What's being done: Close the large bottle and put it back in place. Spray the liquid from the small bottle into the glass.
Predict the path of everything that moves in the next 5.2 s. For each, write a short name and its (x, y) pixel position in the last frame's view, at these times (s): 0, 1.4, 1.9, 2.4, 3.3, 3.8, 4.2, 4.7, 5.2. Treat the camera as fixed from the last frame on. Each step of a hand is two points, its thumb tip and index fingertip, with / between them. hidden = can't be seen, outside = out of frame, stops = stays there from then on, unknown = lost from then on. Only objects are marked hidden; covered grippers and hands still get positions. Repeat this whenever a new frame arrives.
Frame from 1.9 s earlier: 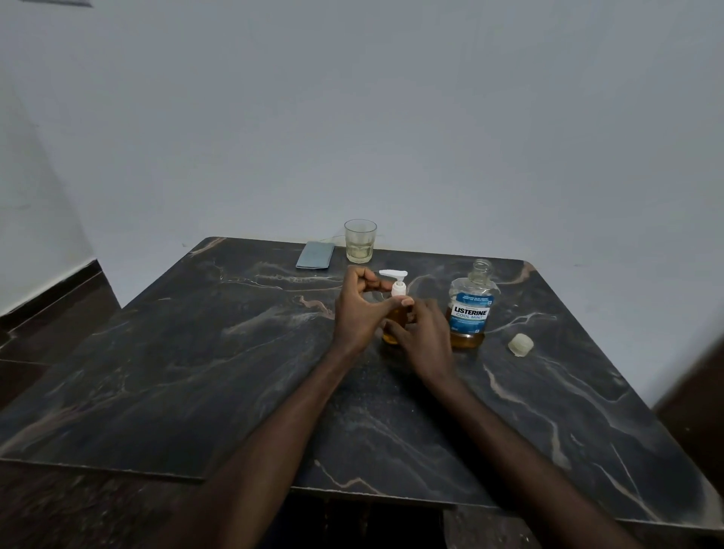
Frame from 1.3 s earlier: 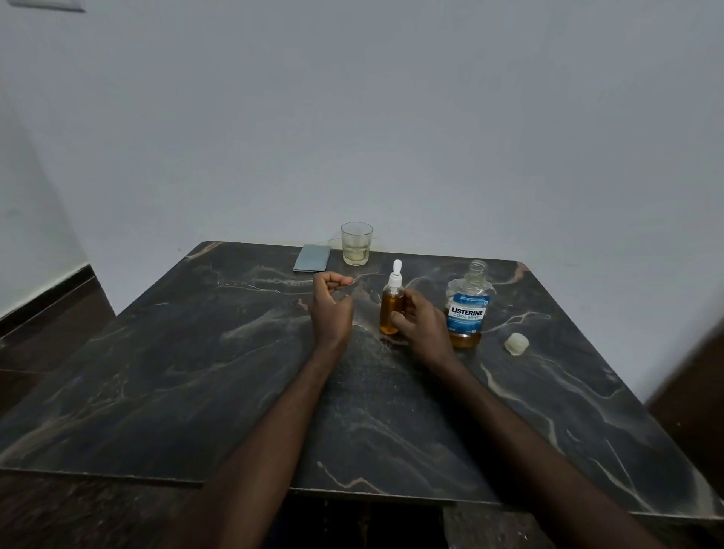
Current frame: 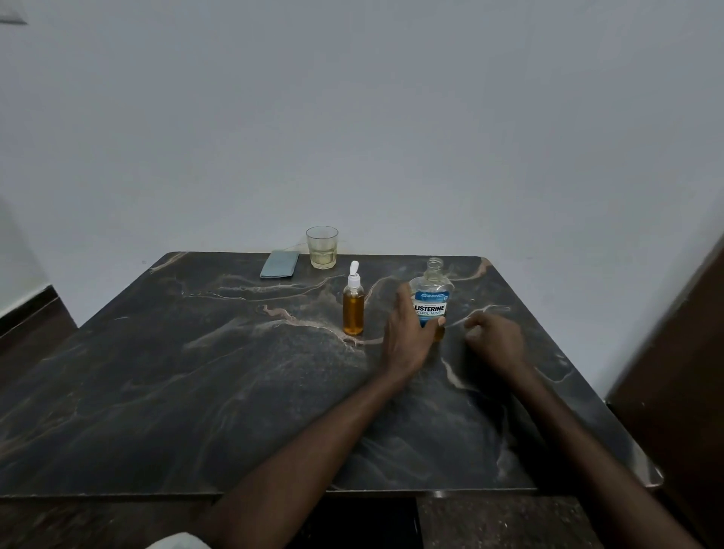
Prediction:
Listerine bottle: (430, 306) (457, 313) (459, 313) (459, 314) (458, 313) (495, 315) stops
translucent bottle cap: (473, 333) (466, 268) (465, 272) (465, 272) (467, 273) (508, 275) stops
left hand: (438, 318)/(408, 282) (461, 327)/(435, 287) (461, 325)/(437, 287) (461, 327)/(437, 287) (451, 344)/(426, 287) (426, 303)/(409, 264) (338, 205)/(325, 187) (334, 245)/(294, 214) (343, 243)/(300, 224)
right hand: (473, 337)/(464, 329) (478, 273)/(457, 261) (455, 280)/(469, 269) (464, 279)/(468, 279) (459, 317)/(467, 281) (503, 323)/(508, 280) (420, 277)/(424, 236) (356, 306)/(362, 261) (356, 294)/(369, 258)

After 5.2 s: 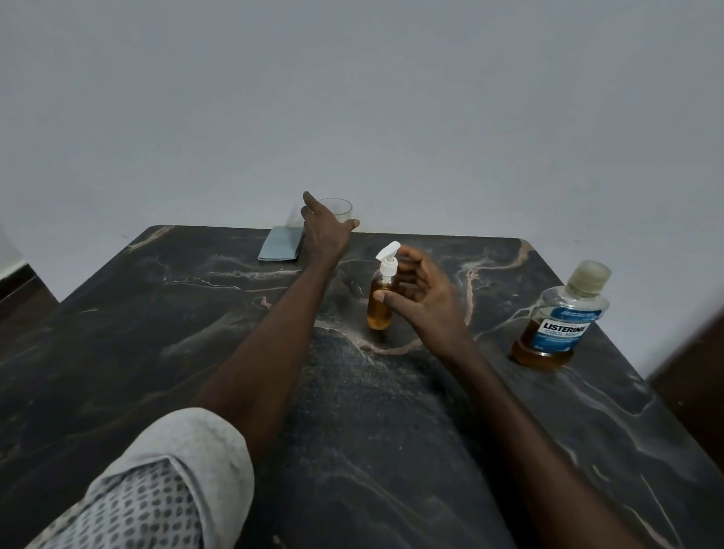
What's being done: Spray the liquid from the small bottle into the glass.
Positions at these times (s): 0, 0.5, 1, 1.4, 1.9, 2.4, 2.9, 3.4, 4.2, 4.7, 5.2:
small bottle of amber liquid: (381, 302) (384, 307) (391, 317) (396, 319) (403, 306) (384, 306) (381, 308) (379, 307) (378, 304) stops
white pump nozzle: (389, 258) (389, 261) (396, 270) (400, 275) (391, 251) (363, 284) (360, 286) (361, 285) (361, 279) stops
clear drinking glass: (336, 218) (338, 231) (334, 287) (325, 312) stops
left hand: (359, 221)/(306, 195) (357, 230)/(313, 212) (355, 285)/(310, 254) (344, 315)/(300, 271) (347, 327)/(306, 277) stops
right hand: (378, 294)/(397, 248) (378, 297)/(399, 255) (381, 308)/(401, 263) (382, 314)/(404, 263) (380, 280)/(397, 216) (366, 312)/(350, 266) (360, 315)/(346, 270) (357, 314)/(347, 273) (355, 308)/(350, 266) stops

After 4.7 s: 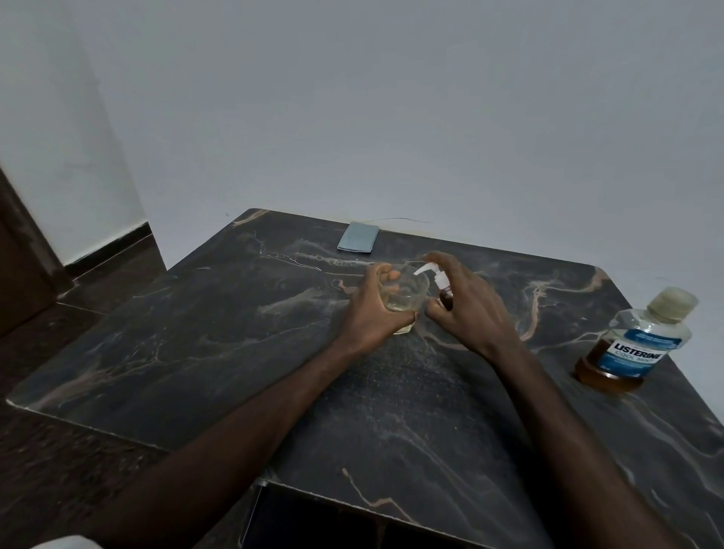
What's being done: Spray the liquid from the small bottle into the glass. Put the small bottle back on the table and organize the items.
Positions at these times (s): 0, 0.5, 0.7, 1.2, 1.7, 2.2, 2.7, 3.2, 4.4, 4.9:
small bottle of amber liquid: (448, 299) (445, 298) (445, 301) (452, 295) (452, 314) (457, 315) (457, 313) (457, 313) (471, 285) (462, 241)
white pump nozzle: (437, 273) (435, 272) (434, 279) (448, 266) (466, 270) (466, 274) (468, 273) (467, 272) (485, 247) (472, 209)
clear drinking glass: (403, 298) (402, 296) (403, 297) (402, 297) (399, 274) (413, 241) (415, 226) stops
left hand: (420, 312)/(390, 266) (422, 312)/(391, 266) (417, 313)/(389, 267) (417, 315)/(389, 268) (413, 289)/(379, 254) (420, 252)/(396, 227) (417, 239)/(400, 218) (414, 238)/(400, 221) (411, 285)/(404, 264) (413, 283)/(403, 269)
right hand: (426, 297)/(428, 257) (424, 300)/(426, 260) (427, 299)/(428, 269) (436, 294)/(441, 248) (432, 296)/(450, 273) (436, 305)/(449, 271) (439, 305)/(450, 271) (439, 307)/(451, 271) (468, 285)/(486, 264) (459, 241)/(474, 230)

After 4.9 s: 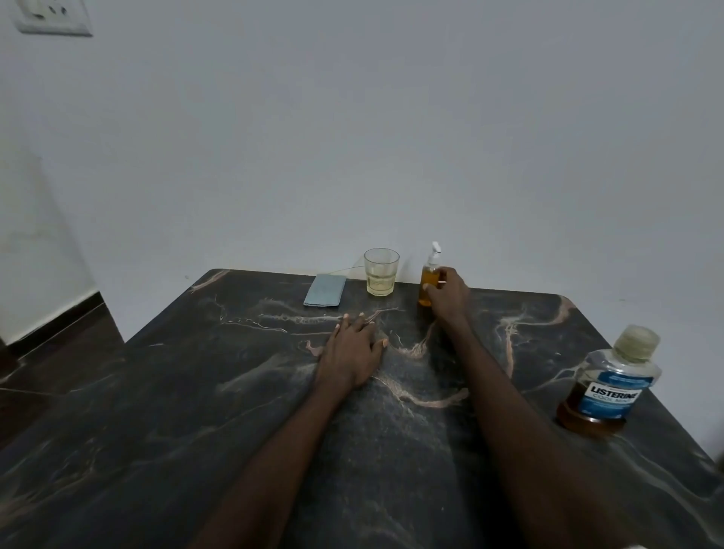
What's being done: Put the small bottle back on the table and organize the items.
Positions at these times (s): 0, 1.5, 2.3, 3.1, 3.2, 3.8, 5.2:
Listerine bottle: (609, 391) (609, 391) (589, 381) (497, 292) (496, 285) (488, 273) (481, 271)
translucent bottle cap: (636, 343) (636, 343) (614, 335) (508, 254) (506, 249) (497, 239) (490, 236)
left hand: (384, 337)/(373, 321) (536, 409)/(536, 375) (556, 410)/(551, 392) (476, 314)/(478, 313) (477, 310)/(475, 305) (478, 299)/(469, 290) (434, 316)/(433, 307)
right hand: (426, 286)/(439, 273) (653, 434)/(650, 439) (602, 417)/(608, 405) (511, 315)/(510, 314) (509, 308)/(509, 308) (501, 294)/(501, 293) (503, 303)/(513, 297)

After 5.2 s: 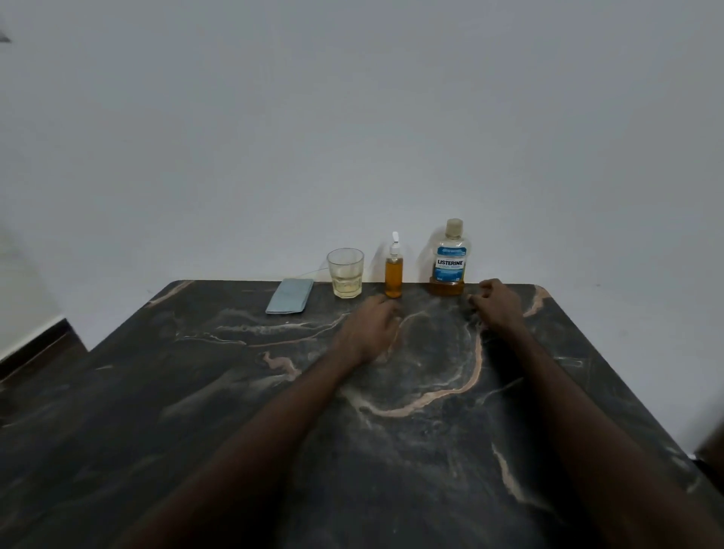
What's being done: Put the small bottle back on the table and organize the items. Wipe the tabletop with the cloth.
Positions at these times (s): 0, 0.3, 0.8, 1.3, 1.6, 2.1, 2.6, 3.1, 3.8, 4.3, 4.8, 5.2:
folded light blue cloth: (291, 297) (294, 296) (290, 303) (293, 331) (301, 359) (332, 400) (329, 387) (334, 381) (329, 371) (336, 341) (389, 330) (443, 338)
left hand: (398, 317)/(398, 307) (301, 308)/(279, 283) (303, 319)/(287, 311) (303, 355)/(287, 347) (322, 393)/(294, 390) (364, 462)/(330, 436) (329, 436)/(330, 436) (260, 384)/(280, 365) (257, 381)/(260, 355) stops
right hand: (473, 298)/(484, 290) (435, 338)/(441, 332) (363, 360)/(365, 349) (343, 369)/(346, 345) (351, 376)/(350, 347) (358, 396)/(358, 376) (336, 394)/(329, 381) (308, 422)/(317, 387) (275, 396)/(296, 364) (289, 363)/(308, 334) (374, 343)/(383, 317) (433, 344)/(440, 322)

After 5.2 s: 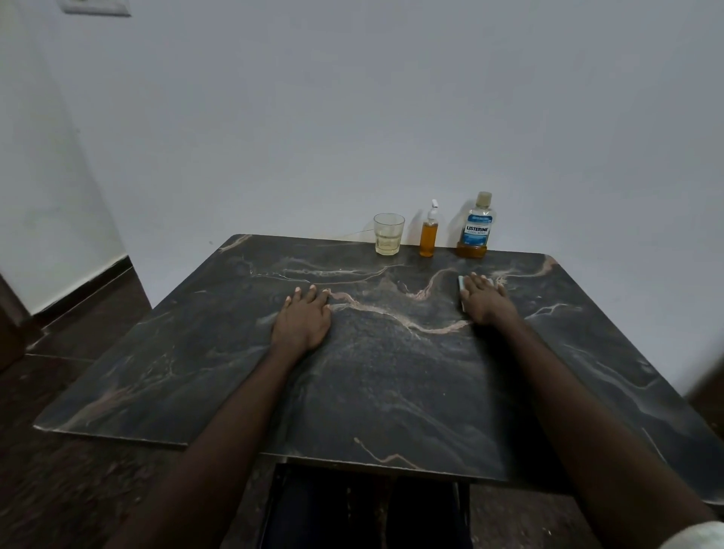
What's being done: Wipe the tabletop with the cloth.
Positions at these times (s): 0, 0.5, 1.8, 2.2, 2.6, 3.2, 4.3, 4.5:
folded light blue cloth: (469, 289) (484, 321) (386, 283) (444, 273) (506, 305) (406, 352) (521, 325) (502, 355)
right hand: (465, 288)/(469, 274) (477, 323)/(481, 304) (366, 289)/(375, 273) (433, 275)/(439, 261) (500, 306)/(505, 289) (385, 363)/(397, 333) (509, 329)/(516, 309) (484, 364)/(493, 335)

